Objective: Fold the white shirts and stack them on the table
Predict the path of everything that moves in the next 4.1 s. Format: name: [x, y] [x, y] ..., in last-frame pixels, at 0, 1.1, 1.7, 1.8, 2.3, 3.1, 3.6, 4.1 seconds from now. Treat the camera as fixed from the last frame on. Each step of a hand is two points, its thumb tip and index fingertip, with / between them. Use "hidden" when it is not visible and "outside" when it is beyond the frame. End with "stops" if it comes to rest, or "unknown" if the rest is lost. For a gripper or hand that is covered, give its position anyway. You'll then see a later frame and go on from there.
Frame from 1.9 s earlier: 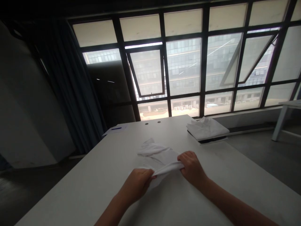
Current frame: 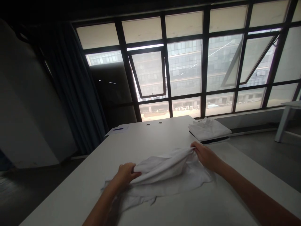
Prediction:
white collared shirt: [162, 176] [174, 192] [166, 184] [166, 185] [165, 178] [161, 165] [160, 165] [162, 167]
left hand: [140, 171]/[136, 171] [148, 186]/[151, 182] [145, 194]/[143, 173] [145, 192]/[143, 171] [145, 186]/[141, 183] [147, 171]/[149, 166] [152, 177]/[151, 175] [156, 182]/[158, 181]
right hand: [196, 150]/[192, 150] [202, 162]/[193, 157] [189, 184]/[184, 173] [189, 180]/[183, 167] [194, 173]/[196, 168] [180, 175]/[178, 165] [181, 165]/[182, 169] [183, 168]/[185, 167]

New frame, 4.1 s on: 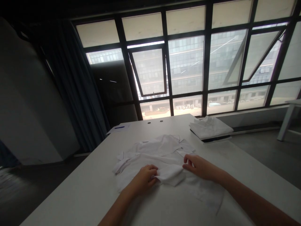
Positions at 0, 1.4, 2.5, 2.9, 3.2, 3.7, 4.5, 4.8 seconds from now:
white collared shirt: [164, 164] [162, 169] [164, 174] [166, 176] [165, 177] [166, 179] [169, 179] [169, 178]
left hand: [158, 180]/[159, 178] [148, 190]/[151, 187] [153, 197]/[154, 177] unknown
right hand: [185, 166]/[186, 165] [191, 155]/[191, 157] [195, 169]/[195, 166] [191, 184]/[191, 176] [199, 205]/[189, 183] [200, 162]/[203, 164] [190, 156]/[192, 156] [194, 159]/[192, 155]

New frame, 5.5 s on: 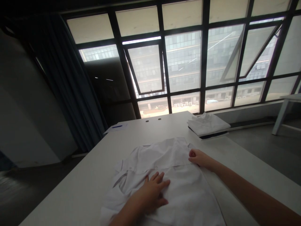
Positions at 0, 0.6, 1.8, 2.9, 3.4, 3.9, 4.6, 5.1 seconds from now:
white collared shirt: [167, 176] [166, 176] [162, 174] [163, 163] [165, 171] [170, 182] [159, 160] [160, 148]
right hand: [191, 160]/[190, 158] [196, 162]/[193, 159] [180, 192]/[174, 189] [187, 166]/[185, 164] [196, 170]/[193, 170] [208, 179]/[204, 177] [187, 169]/[189, 164] [189, 158]/[187, 152]

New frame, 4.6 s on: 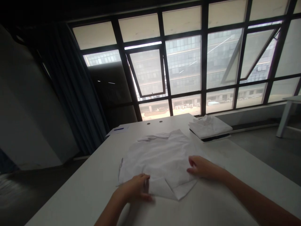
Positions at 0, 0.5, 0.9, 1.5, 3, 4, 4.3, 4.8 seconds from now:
white collared shirt: [161, 163] [162, 151] [162, 153] [163, 157] [162, 164] [168, 164] [168, 164] [171, 179]
left hand: [149, 202]/[150, 176] [141, 167]/[143, 163] [156, 177]/[160, 175] [158, 180]/[163, 174] [149, 184]/[149, 171] [138, 169]/[139, 166] [134, 164]/[134, 161] [129, 167]/[124, 170]
right hand: [190, 172]/[192, 167] [191, 161]/[189, 154] [189, 170]/[184, 165] [181, 188]/[169, 180] [186, 172]/[183, 167] [187, 169]/[186, 159] [186, 170]/[185, 158] [188, 173]/[188, 171]

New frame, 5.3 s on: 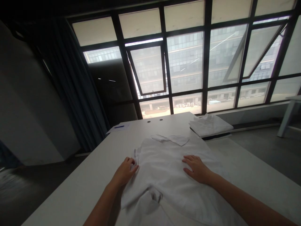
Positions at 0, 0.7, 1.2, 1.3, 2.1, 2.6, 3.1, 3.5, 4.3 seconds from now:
white collared shirt: [172, 177] [180, 182] [189, 182] stops
left hand: [135, 165]/[135, 164] [139, 168]/[135, 163] [156, 175]/[149, 171] [155, 174]/[148, 170] [152, 167]/[149, 172] [155, 178]/[149, 179] [151, 182]/[150, 181] [153, 180]/[147, 183] [152, 181]/[149, 180]
right hand: [185, 169]/[183, 161] [192, 169]/[196, 169] [158, 173]/[148, 169] [157, 177]/[148, 171] [160, 161]/[158, 161] [154, 171]/[152, 170] [153, 179]/[158, 173] [160, 173]/[162, 175] [158, 178]/[159, 172]

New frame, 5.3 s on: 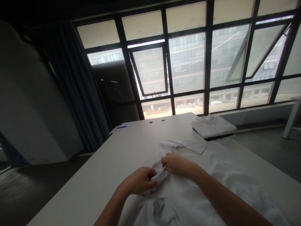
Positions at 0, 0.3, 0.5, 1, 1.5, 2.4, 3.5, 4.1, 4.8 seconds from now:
left hand: [156, 184]/[156, 183] [161, 179]/[155, 183] [161, 183]/[155, 185] [158, 183]/[154, 180] [163, 176]/[159, 178] [158, 166]/[160, 162] [153, 165]/[153, 168] [152, 166]/[151, 171] [152, 162]/[148, 165]
right hand: [167, 168]/[164, 168] [166, 171]/[163, 169] [167, 172]/[166, 172] [166, 172]/[164, 169] [170, 158]/[167, 161] [163, 162]/[165, 162] [167, 161]/[166, 161] [164, 160]/[166, 161] [168, 156]/[167, 155]

